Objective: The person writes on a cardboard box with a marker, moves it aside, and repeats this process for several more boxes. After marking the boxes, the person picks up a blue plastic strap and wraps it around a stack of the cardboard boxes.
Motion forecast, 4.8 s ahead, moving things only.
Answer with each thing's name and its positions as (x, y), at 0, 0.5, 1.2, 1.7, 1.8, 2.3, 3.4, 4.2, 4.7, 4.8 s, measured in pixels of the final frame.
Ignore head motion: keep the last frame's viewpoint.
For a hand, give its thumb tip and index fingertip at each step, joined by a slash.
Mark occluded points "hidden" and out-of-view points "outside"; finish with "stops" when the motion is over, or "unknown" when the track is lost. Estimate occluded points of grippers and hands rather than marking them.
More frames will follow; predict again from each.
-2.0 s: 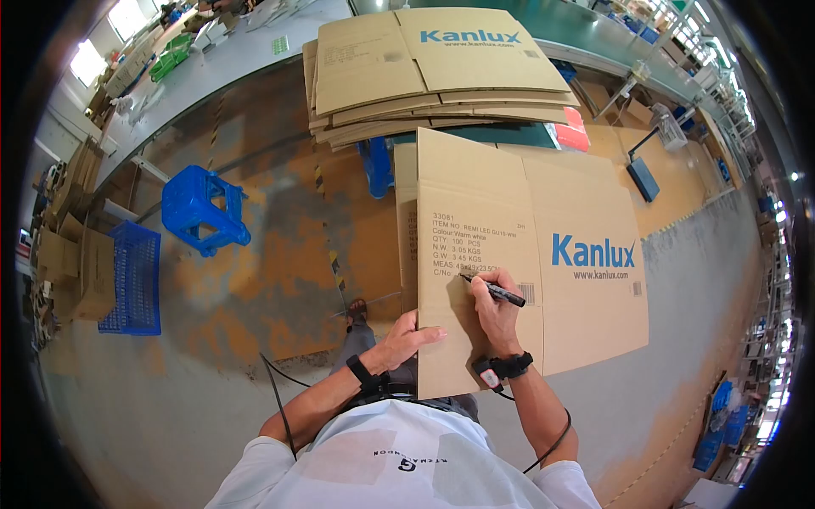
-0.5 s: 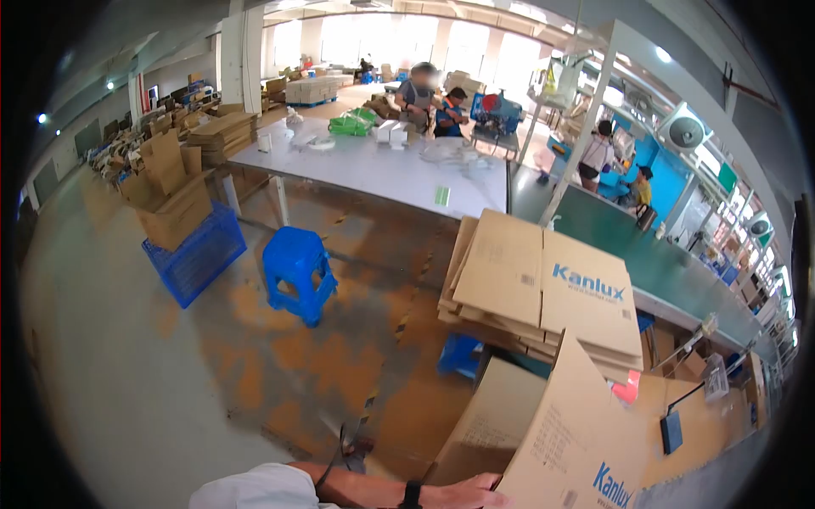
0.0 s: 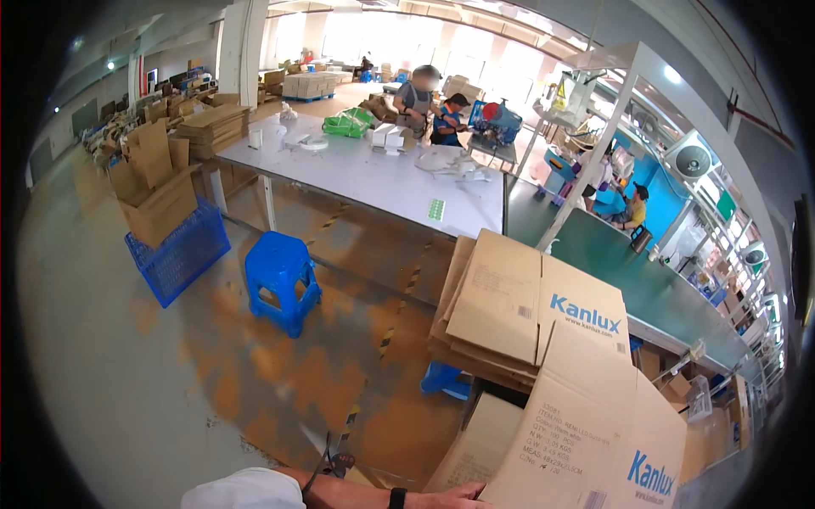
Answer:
flattened Kanlux cardboard box: hidden (594, 387) (568, 310) (554, 297) stops
flattened Kanlux cardboard box: (481, 442) (481, 442) (481, 442) (537, 491) (538, 493) (543, 500) outside (547, 503) stops

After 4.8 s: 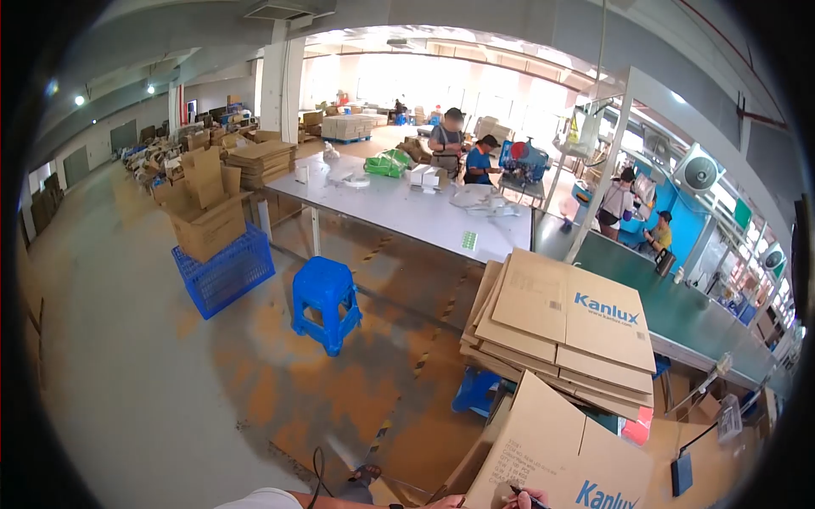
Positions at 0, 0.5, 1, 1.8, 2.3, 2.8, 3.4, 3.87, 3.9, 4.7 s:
flattened Kanlux cardboard box: (567, 468) (563, 476) (567, 482) (560, 477) (562, 474) (565, 476) (568, 485) stops

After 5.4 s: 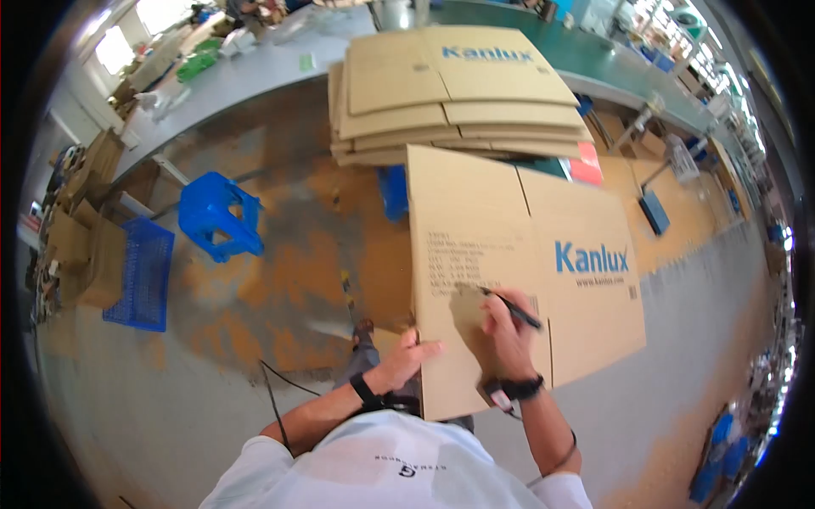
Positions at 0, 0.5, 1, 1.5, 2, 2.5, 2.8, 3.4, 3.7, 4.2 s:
black marker pen: (513, 309) (600, 367) (733, 382) (678, 365) (606, 340) (525, 312) stops
flattened Kanlux cardboard box: (532, 275) (519, 255) (695, 139) (625, 210) (550, 281) (560, 291) (559, 290) (559, 291) (559, 290) (552, 279)
left hand: (441, 344)/(449, 332) (403, 300)/(424, 291) (457, 291)/(471, 296) (456, 312)/(477, 305) (458, 342)/(463, 328) (465, 355)/(472, 341) (467, 362)/(473, 347) stops
right hand: (495, 301)/(493, 299) (584, 365)/(591, 352) (727, 344)/(743, 327) (629, 389)/(662, 362) (609, 402)/(585, 403) (511, 301)/(508, 296) (507, 293)/(508, 294) (506, 295)/(507, 298) (505, 294)/(506, 297) (506, 298)/(508, 304)

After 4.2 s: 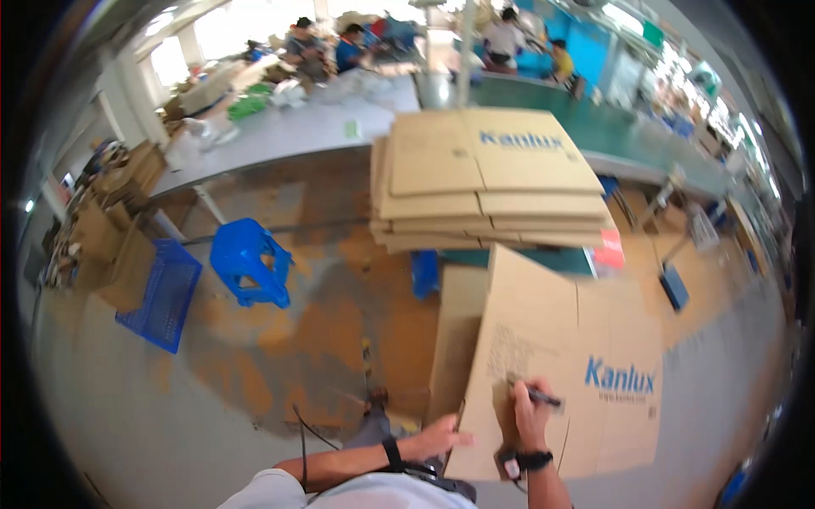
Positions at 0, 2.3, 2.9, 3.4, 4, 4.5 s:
black marker pen: (537, 394) hidden hidden hidden (559, 474) (517, 403)
flattened Kanlux cardboard box: (564, 369) hidden (497, 167) stops
flattened Kanlux cardboard box: (458, 328) (458, 328) (458, 328) (504, 342) (555, 355) (542, 368)

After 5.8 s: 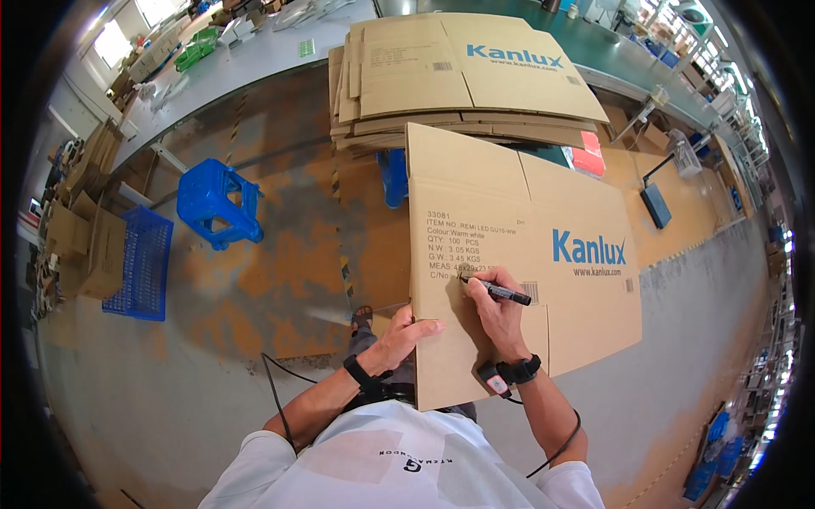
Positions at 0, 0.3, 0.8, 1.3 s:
black marker pen: (498, 290) (511, 293) (589, 355) hidden
flattened Kanlux cardboard box: (528, 260) (528, 261) (517, 234) (687, 156)
left hand: (440, 326)/(447, 309) (437, 322)/(445, 309) (376, 243)/(412, 254) (456, 270)/(463, 269)
right hand: (474, 281)/(475, 281) (491, 284)/(489, 277) (579, 348)/(582, 330) (726, 351)/(739, 341)

